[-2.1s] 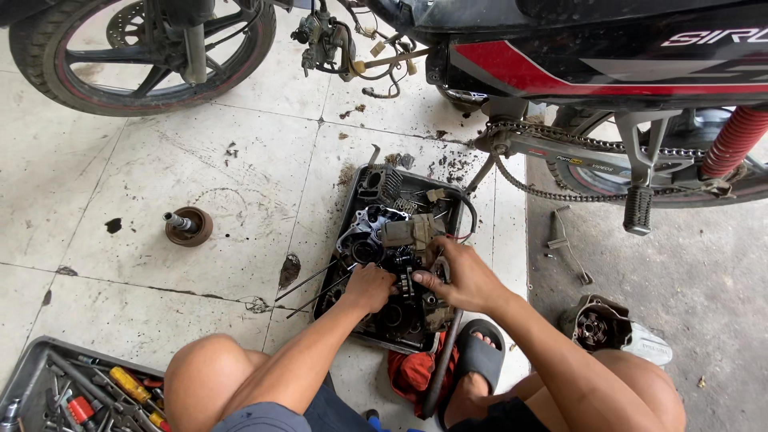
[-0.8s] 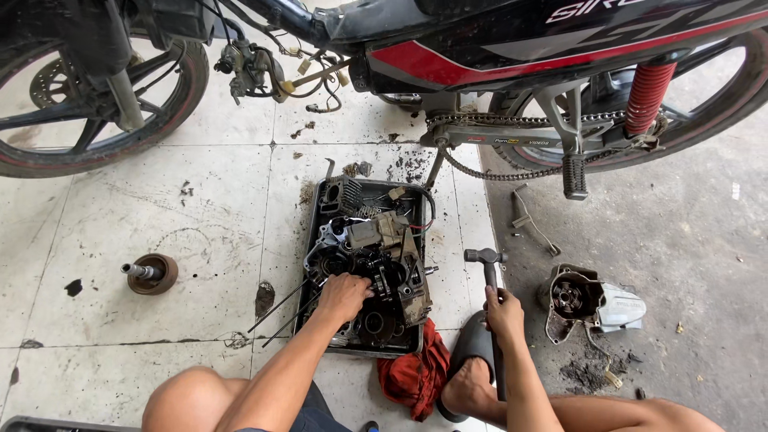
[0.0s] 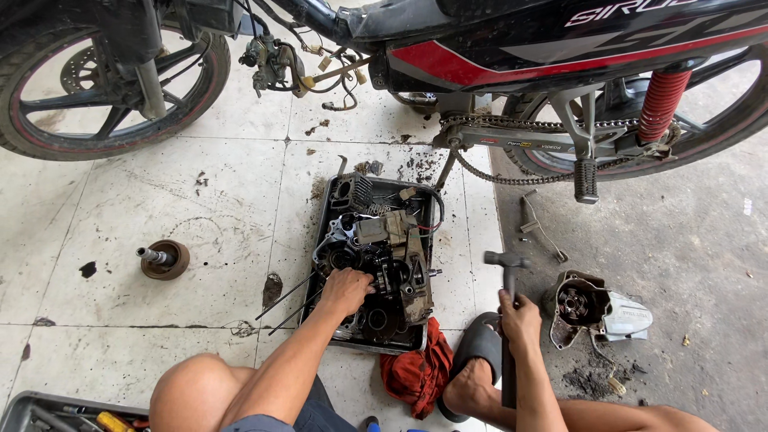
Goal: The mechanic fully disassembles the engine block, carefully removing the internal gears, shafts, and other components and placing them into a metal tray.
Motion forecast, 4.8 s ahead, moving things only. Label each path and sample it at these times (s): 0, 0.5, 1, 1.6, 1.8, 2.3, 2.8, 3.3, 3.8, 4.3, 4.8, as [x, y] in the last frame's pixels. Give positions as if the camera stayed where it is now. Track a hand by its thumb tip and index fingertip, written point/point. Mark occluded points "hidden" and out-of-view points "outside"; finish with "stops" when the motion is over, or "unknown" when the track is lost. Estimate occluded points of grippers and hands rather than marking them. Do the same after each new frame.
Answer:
ball-peen hammer: [509, 312] [490, 311] [472, 324] [438, 335] [435, 338] [429, 314] stops
red rag: [415, 370] [415, 370] [415, 370] [415, 370] [415, 370] [460, 316] [460, 334] [400, 377] stops
crankcase half with starter motor: [408, 264] [408, 264] [408, 264] [408, 264] [408, 264] [408, 264] [408, 264] [408, 264] [412, 164] [434, 192] [441, 215]
transmission gear shaft cluster: [384, 274] [384, 274] [384, 274] [384, 274] [384, 274] [384, 274] [384, 274] [384, 274] [400, 226] [409, 228] [415, 211]
steel crankshaft: hidden hidden [373, 297] [378, 301] [377, 301] [387, 288] stops
left hand: [371, 290]/[371, 289] [361, 300]/[354, 302] [356, 316]/[349, 322] [360, 319]/[356, 317] [351, 320]/[355, 311] [405, 344]/[414, 302] [439, 357]/[437, 356] [390, 284]/[388, 273] [406, 270]/[400, 263] [417, 277]/[397, 265] [417, 269]/[414, 235]
right hand: [500, 299]/[501, 305] [480, 305]/[484, 310] [463, 306]/[470, 312] [443, 343]/[452, 338] [443, 362]/[443, 362] [494, 321]/[475, 295] [481, 263]/[483, 251] [512, 237]/[501, 225] [497, 225]/[486, 218] [504, 250]/[501, 241] [509, 272]/[505, 263]

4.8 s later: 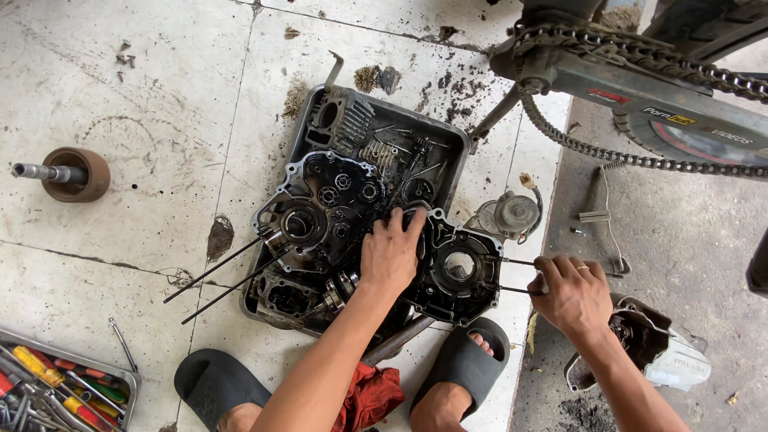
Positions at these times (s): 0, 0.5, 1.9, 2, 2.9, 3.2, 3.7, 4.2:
red rag: [371, 396] [371, 396] [371, 396] [371, 396] [371, 396] [371, 396] [371, 396] [357, 387]
crankcase half with starter motor: [454, 269] [453, 268] [440, 265] [441, 264] [442, 267] [446, 264] [495, 239] [534, 208]
transmission gear shaft cluster: [410, 226] [413, 223] [329, 178] [325, 181] stops
left hand: [411, 262]/[418, 214] [415, 254]/[425, 219] [329, 194]/[306, 157] [322, 196]/[297, 159] [393, 214]/[393, 198] [373, 274]/[368, 255] outside/[378, 415] [351, 402]/[361, 398]
right hand: [543, 284]/[541, 271] [541, 288]/[538, 275] [532, 304]/[527, 284] [531, 303]/[526, 283] [530, 310]/[528, 298] [523, 326]/[525, 309] [540, 344]/[545, 342] [539, 332]/[537, 328]

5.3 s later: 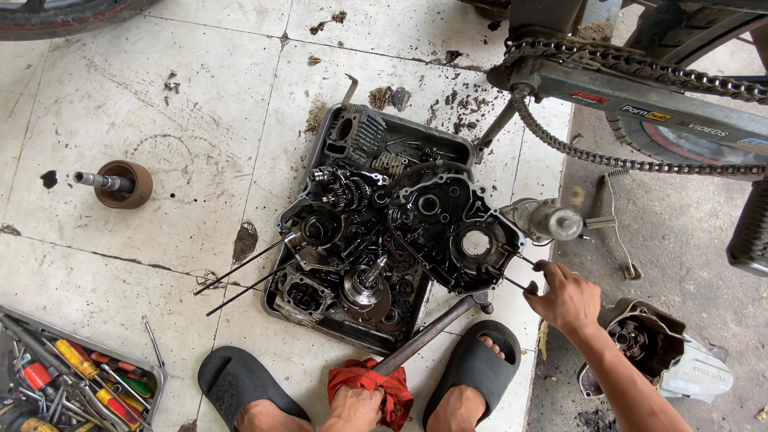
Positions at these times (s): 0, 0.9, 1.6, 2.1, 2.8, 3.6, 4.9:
ball-peen hammer: [432, 330] [432, 330] [432, 330] [423, 338] [410, 349] [435, 338] [435, 338]
red rag: [372, 389] [375, 393] outside [266, 423] stops
large yellow and red screwdriver: [77, 360] [77, 360] [77, 360] [77, 360] [66, 352] [499, 217] [509, 213]
left hand: [379, 413]/[375, 409] [378, 430]/[381, 428] outside outside [99, 353]/[63, 369] [483, 234]/[493, 198] [492, 228]/[518, 199]
right hand: [529, 293]/[542, 277] [475, 345]/[474, 334] outside/[244, 390] outside/[312, 430] [371, 388]/[367, 358] [505, 255]/[528, 216] [523, 241]/[538, 219]

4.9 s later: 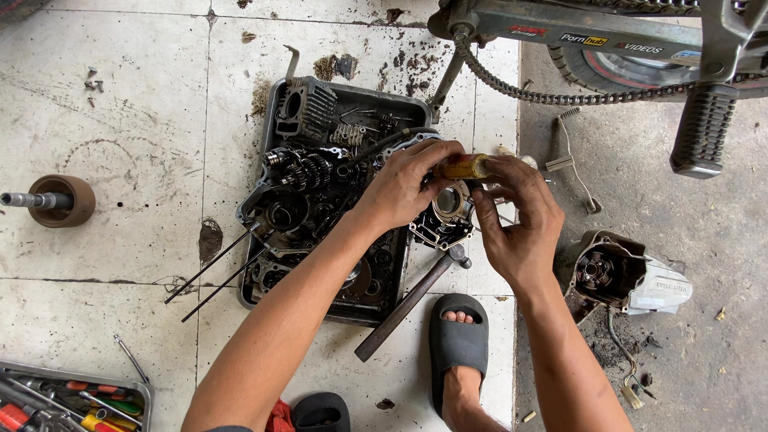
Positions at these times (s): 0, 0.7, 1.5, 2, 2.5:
crankcase half with starter motor: [442, 210] [442, 210] [432, 194] [423, 193] [449, 150]
large yellow and red screwdriver: [462, 167] [467, 175] [252, 99] [242, 261] [230, 282]
left hand: [450, 186]/[470, 152] [457, 194]/[466, 160] [293, 142]/[252, 100] [262, 287]/[239, 256] [254, 309]/[235, 275]

